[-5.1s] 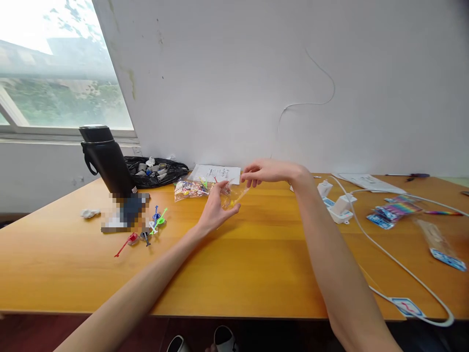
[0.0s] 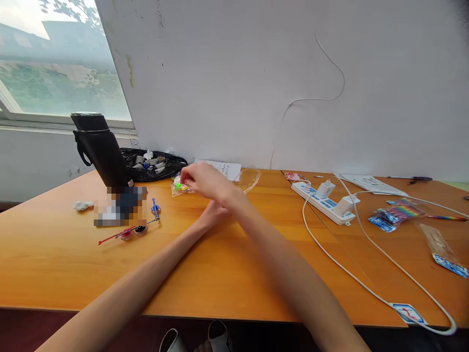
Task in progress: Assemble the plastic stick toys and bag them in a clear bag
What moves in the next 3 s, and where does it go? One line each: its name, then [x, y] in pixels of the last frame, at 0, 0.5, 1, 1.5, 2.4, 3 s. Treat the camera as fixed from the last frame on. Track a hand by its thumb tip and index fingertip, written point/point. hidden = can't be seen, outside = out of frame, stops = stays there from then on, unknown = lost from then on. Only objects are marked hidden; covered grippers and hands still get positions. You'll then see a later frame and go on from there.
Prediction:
green plastic stick toy: [179, 186] [260, 161] [236, 197] [236, 198] [235, 197] [232, 193]
blue plastic stick toy: [155, 208] [155, 208] [155, 208] [156, 207] [205, 163] [236, 182]
right hand: [190, 181]/[182, 185] [272, 144]/[266, 145] [247, 166]/[242, 166] [158, 223]/[153, 221] [213, 149]/[202, 150] [244, 170]/[237, 170]

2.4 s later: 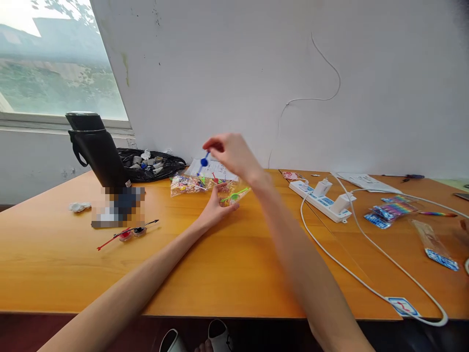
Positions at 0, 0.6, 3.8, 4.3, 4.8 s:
clear plastic bag: [235, 192] [234, 185] [239, 190] [240, 191] [244, 183]
blue plastic stick toy: [204, 162] [234, 182] hidden hidden hidden
black plastic stick toy: [138, 231] [138, 231] hidden hidden [192, 202]
right hand: [212, 149]/[201, 150] [243, 169]/[236, 170] [182, 217]/[176, 212] unknown

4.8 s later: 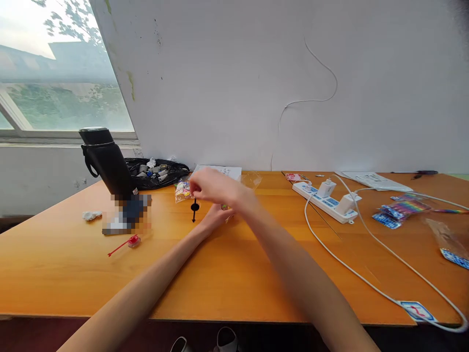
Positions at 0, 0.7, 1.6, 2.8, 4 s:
clear plastic bag: [245, 187] [239, 190] [238, 191] [239, 190] [229, 188]
green plastic stick toy: [236, 201] [234, 199] [234, 199] [234, 199] [232, 188]
black plastic stick toy: [195, 207] [244, 181] [228, 195] [228, 195] hidden
red plastic stick toy: [133, 241] [133, 241] [132, 241] [243, 168] [227, 179]
left hand: [240, 205]/[232, 192] [239, 203]/[230, 189] [239, 204]/[230, 190] [237, 203]/[231, 189] [214, 184]/[224, 184]
right hand: [200, 193]/[195, 198] [253, 166]/[248, 169] [141, 239]/[128, 236] [244, 163]/[242, 164] [234, 162]/[227, 158]

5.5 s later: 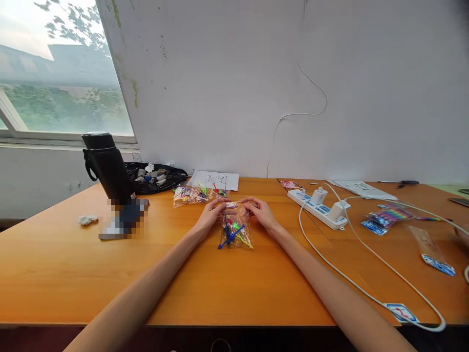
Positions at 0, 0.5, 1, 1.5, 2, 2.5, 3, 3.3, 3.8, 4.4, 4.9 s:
clear plastic bag: [234, 226] [233, 224] [233, 224] [229, 213] [232, 207] [248, 191] [277, 193] stops
blue plastic stick toy: [229, 239] [229, 235] [227, 236] [222, 229] [230, 214] [244, 202] [273, 198] [274, 198] hidden hidden hidden
black plastic stick toy: [226, 231] [226, 228] [225, 229] [220, 221] [225, 210] hidden hidden hidden hidden hidden hidden
clear bag of colorful toy parts: [213, 193] [213, 193] [213, 193] [213, 193] [213, 193] [213, 193] [213, 193] [213, 193] [213, 193] [224, 193] [248, 204]
left hand: [230, 203]/[231, 202] [225, 200]/[228, 198] [225, 200]/[229, 200] [220, 193]/[217, 188] [212, 189]/[210, 185] [220, 201]/[221, 199] [221, 204]/[223, 202] [221, 206]/[223, 202] [226, 214]/[231, 211] [228, 212]/[235, 204] [239, 222]/[242, 213]
right hand: [244, 204]/[242, 203] [247, 203]/[243, 201] [244, 203]/[244, 202] [228, 225]/[227, 209] [232, 212]/[234, 205] [250, 199]/[251, 197] [279, 194]/[283, 193] [284, 193]/[292, 192] [261, 204]/[255, 200] [245, 215]/[238, 213] [254, 201]/[249, 198]

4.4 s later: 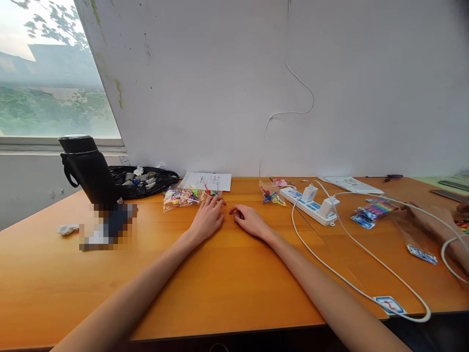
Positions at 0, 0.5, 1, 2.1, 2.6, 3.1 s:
clear bag of colorful toy parts: [208, 195] [231, 206] [226, 211] [223, 205] [222, 209] [223, 213]
left hand: [219, 213]/[227, 205] [231, 223]/[234, 213] [225, 227]/[226, 210] [215, 204]/[218, 194] [213, 203]/[217, 196] [213, 205]/[218, 200]
right hand: [237, 216]/[230, 214] [246, 200]/[241, 198] [243, 204]/[242, 209] [241, 197]/[237, 200] [242, 203]/[234, 202] [235, 210]/[228, 205]

